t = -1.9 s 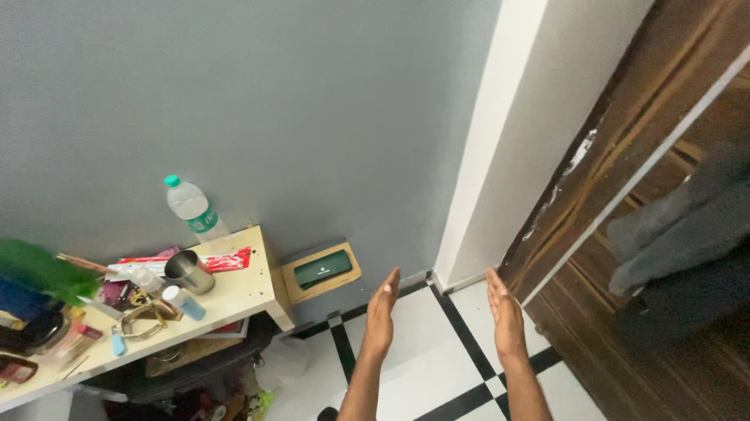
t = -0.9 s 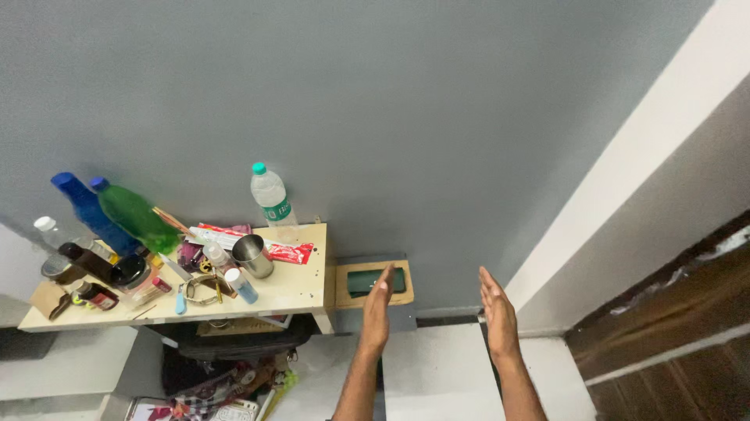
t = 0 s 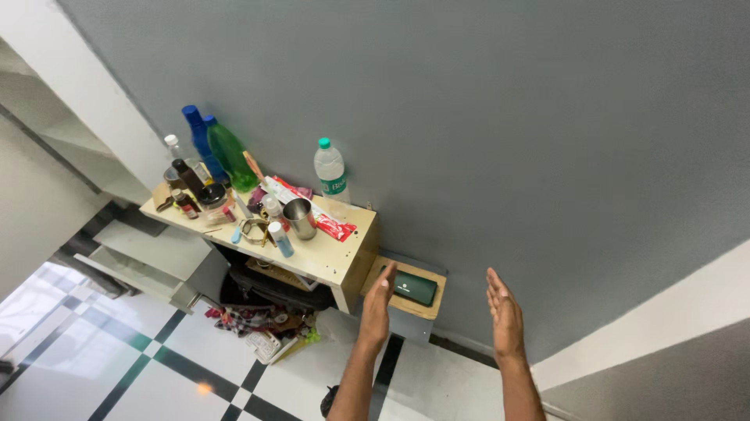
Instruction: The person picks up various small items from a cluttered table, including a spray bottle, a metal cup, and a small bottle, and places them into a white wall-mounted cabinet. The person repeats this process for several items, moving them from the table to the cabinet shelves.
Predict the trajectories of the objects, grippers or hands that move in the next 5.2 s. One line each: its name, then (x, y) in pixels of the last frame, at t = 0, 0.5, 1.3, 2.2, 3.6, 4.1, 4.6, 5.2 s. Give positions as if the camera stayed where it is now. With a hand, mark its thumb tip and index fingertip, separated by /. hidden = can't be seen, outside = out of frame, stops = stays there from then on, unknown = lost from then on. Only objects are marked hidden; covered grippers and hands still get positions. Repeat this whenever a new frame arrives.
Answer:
left hand: (382, 280)/(392, 263) (339, 266)/(348, 250) (242, 276)/(252, 259) (200, 291)/(207, 277) (232, 290)/(240, 282) (228, 288)/(236, 280) (220, 286)/(227, 276) (193, 280)/(199, 267)
right hand: (504, 289)/(492, 270) (450, 260)/(440, 246) (340, 238)/(335, 230) (288, 226)/(279, 224) (290, 260)/(287, 238) (283, 260)/(280, 238) (280, 255)/(276, 237) (267, 245)/(262, 226)

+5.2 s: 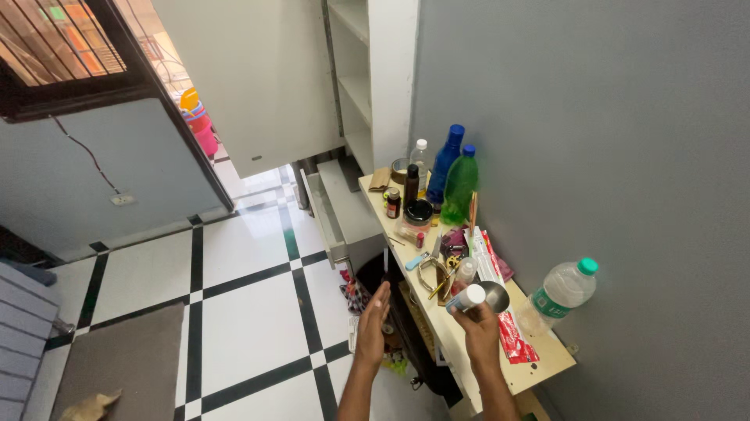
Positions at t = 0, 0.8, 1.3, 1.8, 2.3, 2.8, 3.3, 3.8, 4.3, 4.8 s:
light blue spray bottle with white cap: (465, 299) (463, 308) (431, 301) (389, 284) (372, 279) (340, 279) (319, 272) (304, 256) (295, 219) (286, 188)
left hand: (376, 298)/(384, 282) (365, 318)/(371, 297) (337, 332)/(339, 309) (303, 333)/(303, 310) (286, 325)/(288, 302) (247, 311)/(253, 291) (224, 300)/(234, 281) (208, 286)/(220, 269) (210, 244)/(219, 232) (205, 213)/(214, 206)
right hand: (452, 310)/(460, 286) (451, 320)/(457, 290) (421, 314)/(422, 287) (381, 298)/(377, 272) (366, 292)/(363, 269) (333, 290)/(334, 267) (313, 283)/(316, 260) (298, 267)/(300, 246) (290, 229)/(292, 212) (281, 198)/(282, 184)

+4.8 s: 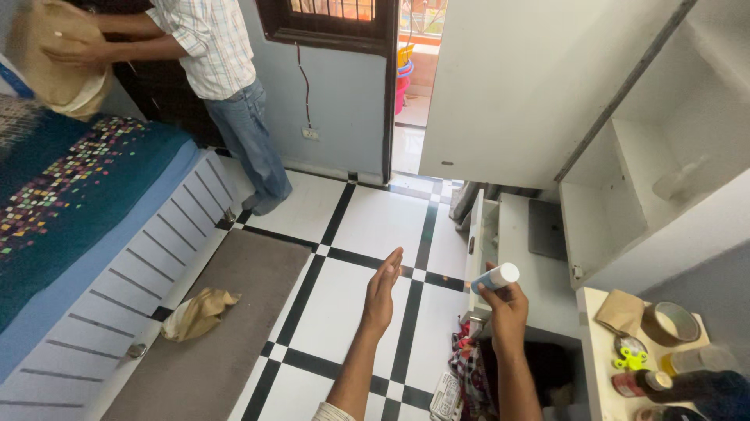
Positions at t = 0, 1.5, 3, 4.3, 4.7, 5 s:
light blue spray bottle with white cap: (495, 278) (443, 210) (494, 135) (585, 168) (617, 201) (627, 218)
left hand: (389, 265)/(398, 250) (363, 185)/(376, 182) (425, 103)/(432, 104) (539, 103)/(554, 113) (580, 120)/(595, 132) (597, 136)/(611, 150)
right hand: (480, 286)/(489, 266) (429, 215)/(440, 200) (483, 139)/(492, 130) (571, 164)/(591, 166) (601, 196)/(621, 199) (612, 211)/(633, 214)

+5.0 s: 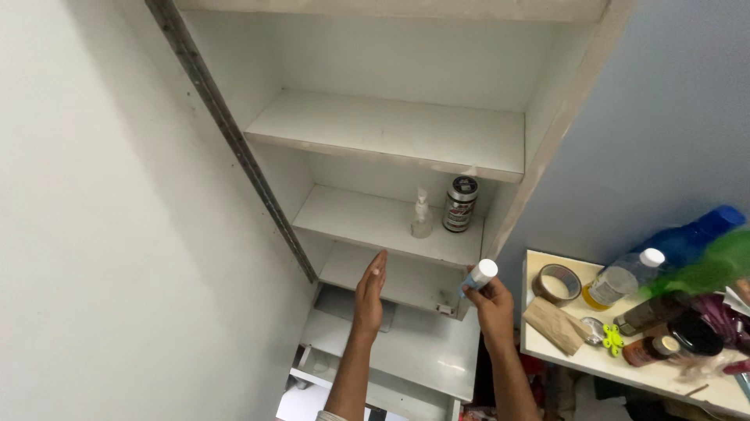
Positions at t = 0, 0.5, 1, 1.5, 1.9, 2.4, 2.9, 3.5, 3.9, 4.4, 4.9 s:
light blue spray bottle with white cap: (478, 277) (472, 278) (451, 264) (434, 257) (428, 252) (427, 235) (419, 212) (420, 189) (424, 171) (434, 152) (468, 142)
left hand: (375, 267)/(382, 251) (388, 260)/(396, 246) (366, 248)/(377, 236) (350, 247)/(364, 234) (344, 244)/(359, 230) (339, 230)/(354, 215) (331, 210)/(348, 191) (315, 199)/(336, 175) (311, 190)/(334, 164) (306, 180)/(334, 150) (326, 169)/(355, 139)
right hand: (465, 286)/(469, 267) (461, 288)/(466, 270) (440, 274)/(446, 255) (420, 268)/(427, 249) (415, 264)/(423, 244) (415, 247)/(424, 229) (408, 226)/(416, 208) (407, 204)/(414, 186) (409, 188)/(416, 169) (416, 171)/(425, 150) (450, 162)/(459, 142)

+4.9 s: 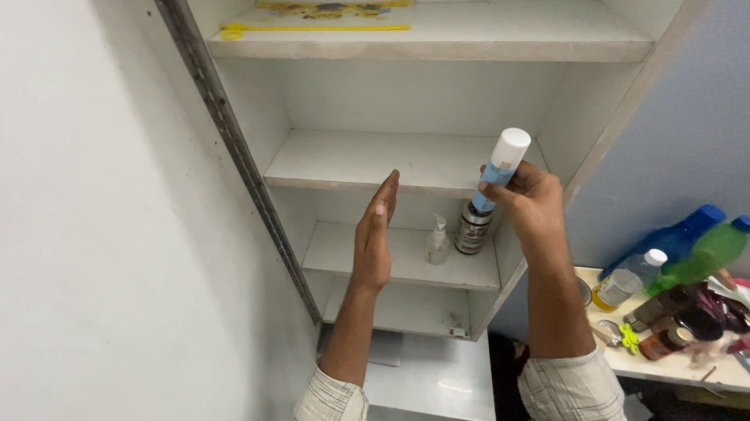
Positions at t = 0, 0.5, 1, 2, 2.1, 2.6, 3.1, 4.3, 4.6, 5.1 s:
light blue spray bottle with white cap: (499, 171) (515, 147) (522, 138) (522, 126) (523, 126) (528, 131) (534, 139) (529, 152) stops
left hand: (378, 204)/(393, 174) (399, 167)/(415, 136) (414, 147)/(427, 124) (427, 139)/(438, 122) (428, 140)/(439, 122) (425, 151)/(439, 130) (437, 158)/(453, 137) (445, 199)/(469, 174) (461, 239)/(486, 219) (478, 312)/(495, 300)
right hand: (484, 190)/(489, 170) (497, 164)/(504, 147) (505, 151)/(512, 141) (507, 141)/(514, 138) (506, 137)/(514, 134) (514, 142)/(524, 138) (518, 150)/(533, 149) (535, 206)/(560, 192) (546, 269)/(564, 258) (593, 377)/(600, 368)

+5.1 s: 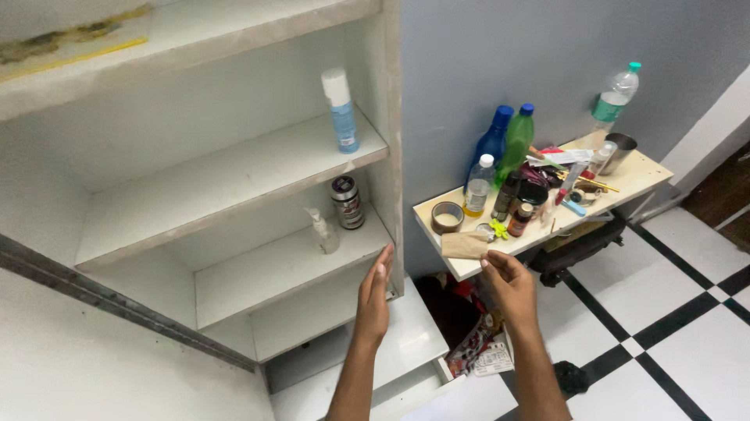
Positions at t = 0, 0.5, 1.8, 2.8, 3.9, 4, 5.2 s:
left hand: (379, 266)/(389, 247) (487, 277)/(492, 259) outside outside outside outside outside
right hand: (484, 262)/(486, 252) (617, 297)/(618, 286) outside outside outside outside outside

